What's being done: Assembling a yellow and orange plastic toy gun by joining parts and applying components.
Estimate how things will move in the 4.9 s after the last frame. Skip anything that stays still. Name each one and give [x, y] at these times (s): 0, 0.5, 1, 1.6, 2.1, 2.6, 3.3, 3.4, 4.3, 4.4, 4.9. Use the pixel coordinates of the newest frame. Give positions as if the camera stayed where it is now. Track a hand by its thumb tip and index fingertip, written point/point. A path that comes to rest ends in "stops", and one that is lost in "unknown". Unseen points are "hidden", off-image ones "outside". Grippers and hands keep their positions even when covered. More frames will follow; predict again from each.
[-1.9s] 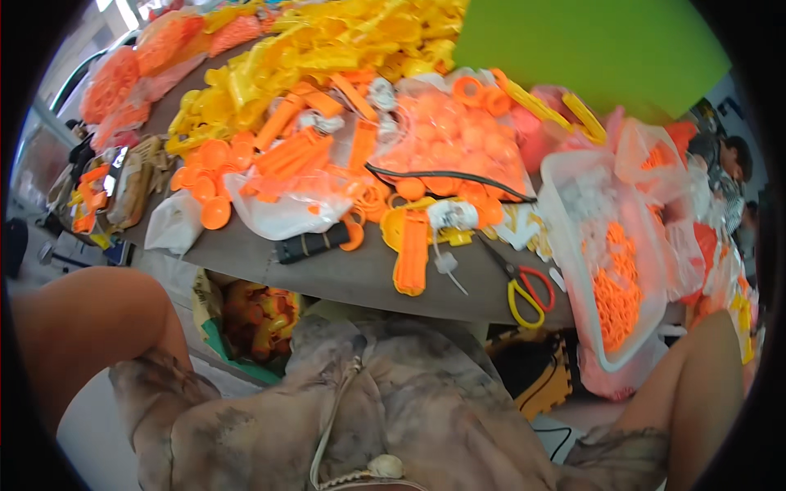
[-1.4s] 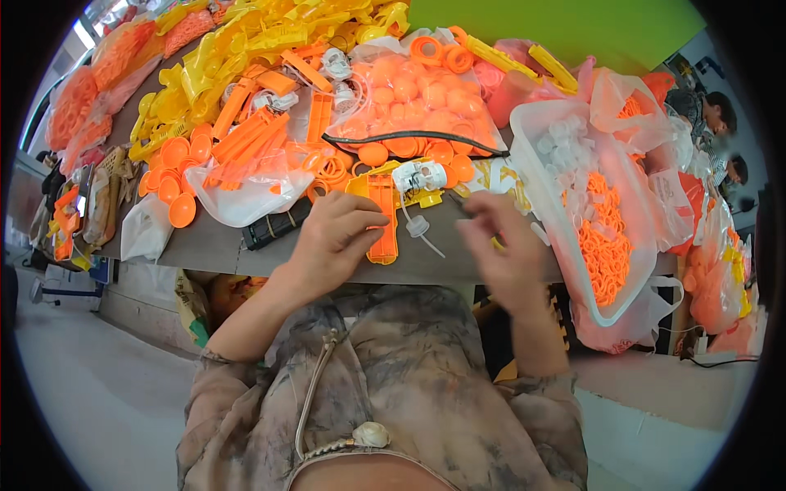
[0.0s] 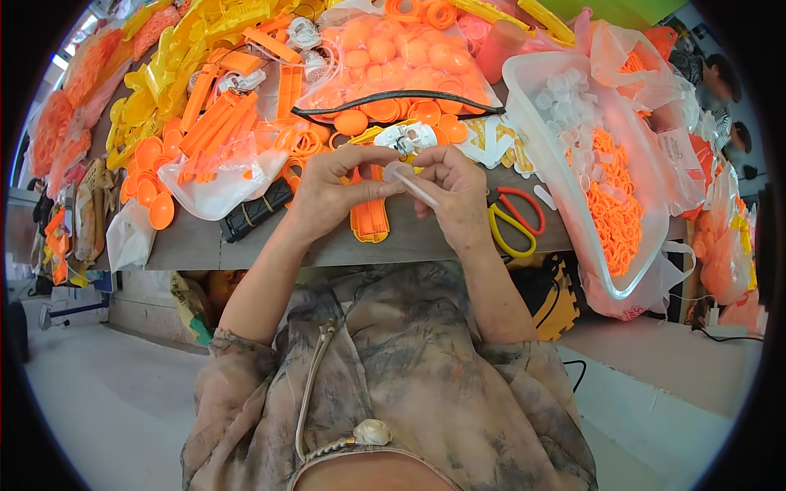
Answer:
clear plastic cap with thin tube: [398, 174] [391, 165] [413, 164] [419, 171] [416, 168] [416, 169] [414, 169] [414, 170] [402, 156] [399, 154] [394, 151]
left hand: [389, 192]/[389, 157] [378, 176]/[387, 147] [404, 172]/[418, 152] [409, 174]/[421, 160] [412, 167]/[421, 156] [410, 168]/[418, 157] [407, 168]/[420, 158] [406, 170]/[418, 158] [393, 164]/[406, 143] [392, 163]/[405, 142] [391, 154]/[403, 135]
right hand: [405, 177]/[413, 165] [402, 171]/[406, 154] [441, 174]/[437, 158] [436, 181]/[428, 162] [434, 188]/[422, 164] [434, 188]/[423, 164] [431, 190]/[420, 163] [431, 191]/[420, 163] [421, 204]/[417, 158] [421, 204]/[416, 157] [411, 211]/[408, 159]

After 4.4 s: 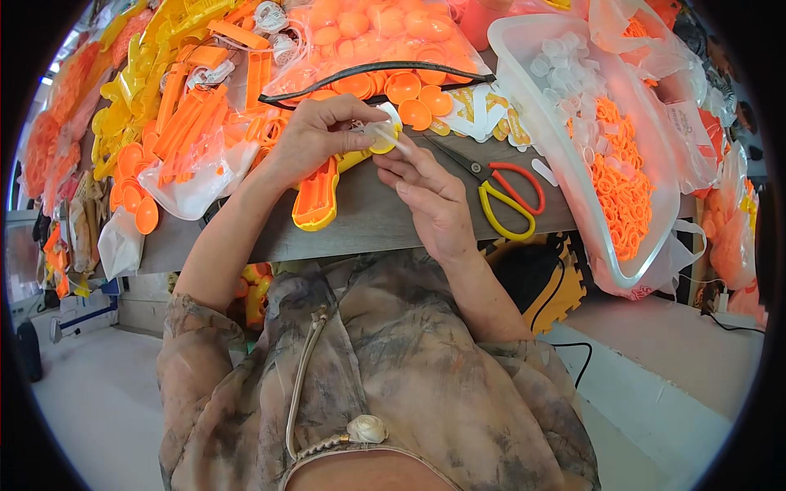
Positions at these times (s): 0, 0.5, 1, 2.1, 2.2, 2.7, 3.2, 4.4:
yellow toy gun half with orange grip and white motor: [334, 166] [333, 160] [336, 160] [346, 155] stops
clear plastic cap with thin tube: [379, 133] [374, 129] [373, 128] [402, 152] stops
left hand: [368, 143]/[382, 119] [366, 134]/[379, 112] [366, 136]/[378, 118] [319, 181]/[323, 144] [307, 199]/[301, 164] [346, 224]/[331, 173] [361, 236]/[343, 169] [367, 214]/[358, 201]
right hand: [402, 186]/[396, 135] [391, 194]/[387, 137] [390, 195]/[386, 139] [418, 178]/[437, 141] [405, 169]/[428, 130] [418, 151]/[440, 115] [596, 142]/[598, 142] [372, 225]/[381, 211]

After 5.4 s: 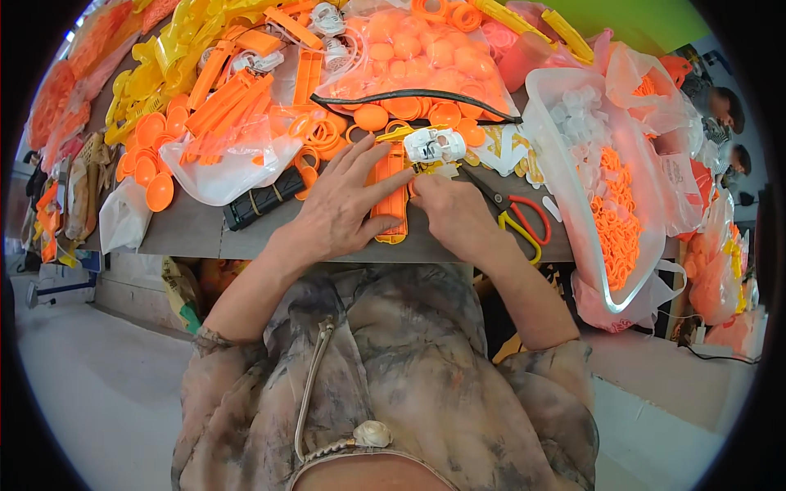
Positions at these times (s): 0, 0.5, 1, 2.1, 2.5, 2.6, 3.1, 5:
black block with rubber bands: [264, 199] [264, 199] [269, 189] [373, 104] [368, 118] [365, 124] [346, 114] [288, 186]
left hand: [394, 223]/[408, 168] [402, 213]/[413, 176] [261, 212]/[255, 175] [389, 132]/[379, 92] [375, 150]/[366, 113] [374, 151]/[368, 120] [358, 145]/[345, 107] [291, 226]/[287, 214]
right hand: [418, 199]/[424, 194] [421, 203]/[428, 197] [393, 246]/[402, 206] [385, 254]/[385, 215] [377, 256]/[378, 216] [374, 256]/[376, 215] [368, 256]/[374, 211] [319, 31]/[320, 16]

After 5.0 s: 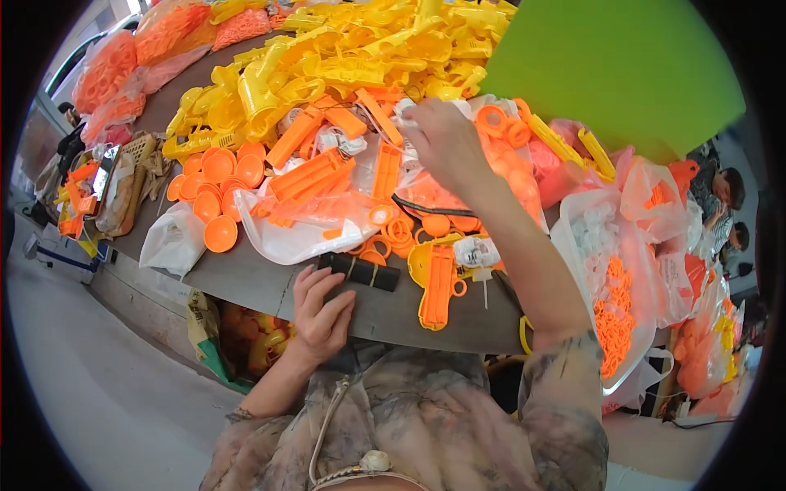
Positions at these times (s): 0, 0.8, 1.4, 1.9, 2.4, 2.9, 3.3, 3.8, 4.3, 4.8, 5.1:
yellow toy gun shell half: hidden [449, 95] [434, 349] hidden hidden hidden hidden hidden hidden hidden hidden
yellow toy gun shell half: hidden hidden hidden hidden hidden hidden hidden [255, 76] [425, 322] [433, 364] [459, 262]
left hand: [351, 304]/[353, 295] [346, 302]/[327, 274] [431, 295]/[440, 276] [395, 363]/[401, 354] [384, 368]/[384, 358] [343, 329]/[341, 322] [285, 108]/[281, 90] [203, 41]/[213, 37] [343, 331]/[363, 301] [402, 393]/[431, 336] [440, 300]/[443, 246]
right hand: [410, 135]/[413, 120] [484, 52]/[467, 60] [492, 276]/[489, 270] [425, 382]/[424, 363] [427, 349]/[426, 329] [430, 341]/[428, 326] [446, 346]/[444, 332] [446, 392]/[433, 376] [428, 380]/[408, 323] [457, 369]/[434, 339] [515, 277]/[511, 259]

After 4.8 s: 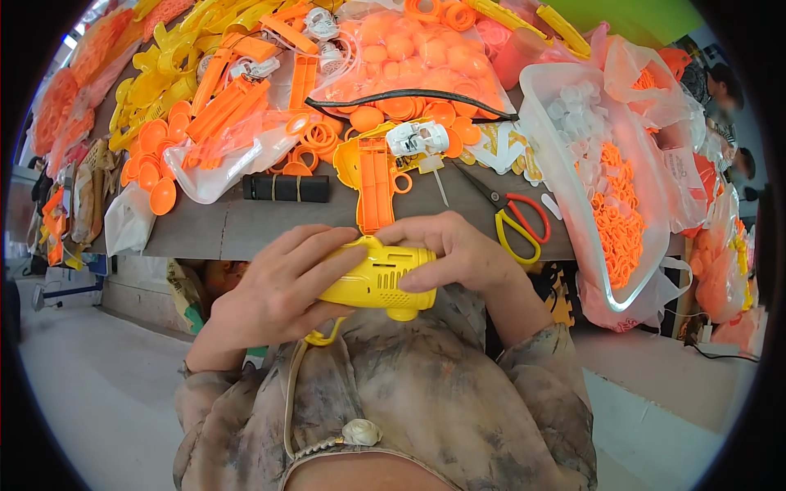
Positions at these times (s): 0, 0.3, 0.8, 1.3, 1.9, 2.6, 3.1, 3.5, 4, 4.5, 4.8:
yellow toy gun half with orange grip and white motor: [381, 161] [381, 161] [381, 161] [381, 161] [379, 232] [379, 219] [388, 235] [388, 258] [364, 262] [381, 238] [381, 240]
orange ring trigger: [402, 183] [402, 183] [402, 183] [402, 183] [404, 223] hidden hidden hidden hidden hidden hidden
yellow toy gun shell half: [372, 277] [383, 148] [397, 148] [395, 151] [399, 181] [387, 256] [395, 267] [396, 223] [378, 223] [399, 203] [400, 206]
left hand: [346, 320]/[355, 242] [371, 199]/[356, 134] [385, 181]/[376, 126] [382, 185]/[379, 129] [387, 228]/[383, 147] [367, 292]/[360, 226] [366, 284]/[365, 227] [376, 300]/[359, 190] [268, 216]/[322, 184] [350, 258]/[317, 205] [348, 239]/[326, 194]
right hand: [402, 280]/[373, 247] [471, 161]/[467, 143] [448, 178]/[447, 152] [433, 169]/[441, 148] [430, 206]/[450, 162] [418, 280]/[439, 188] [408, 310]/[418, 193] [416, 294]/[454, 193] [378, 299]/[443, 206] [415, 281]/[482, 193] [409, 275]/[470, 197]

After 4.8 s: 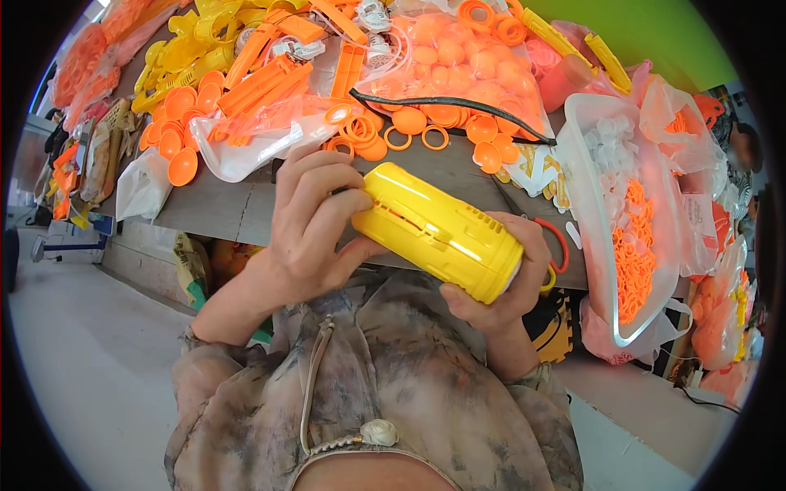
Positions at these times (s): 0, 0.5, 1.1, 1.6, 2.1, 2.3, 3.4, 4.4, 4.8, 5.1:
yellow toy gun half with orange grip and white motor: [420, 249] [406, 265] [420, 302] [406, 364] [411, 362] [409, 363] [413, 351] [423, 261] [428, 231] [424, 250]
yellow toy gun shell half: [442, 217] [423, 229] [439, 269] [413, 337] [415, 336] [414, 336] [419, 324] [417, 220] [432, 198] [428, 217]
left hand: [382, 242]/[370, 193] [337, 223]/[374, 180] [396, 285]/[436, 214] [376, 351]/[419, 311] [379, 352]/[417, 306] [378, 351]/[417, 301] [374, 339]/[411, 286] [384, 268]/[452, 200] [391, 248]/[439, 174] [398, 256]/[418, 185]
right hand: [439, 286]/[512, 219] [412, 302]/[488, 224] [413, 321]/[481, 237] [452, 370]/[429, 331] [455, 359]/[429, 326] [464, 364]/[431, 331] [488, 356]/[435, 309] [458, 259]/[482, 265] [446, 266]/[503, 184] [416, 271]/[450, 186]

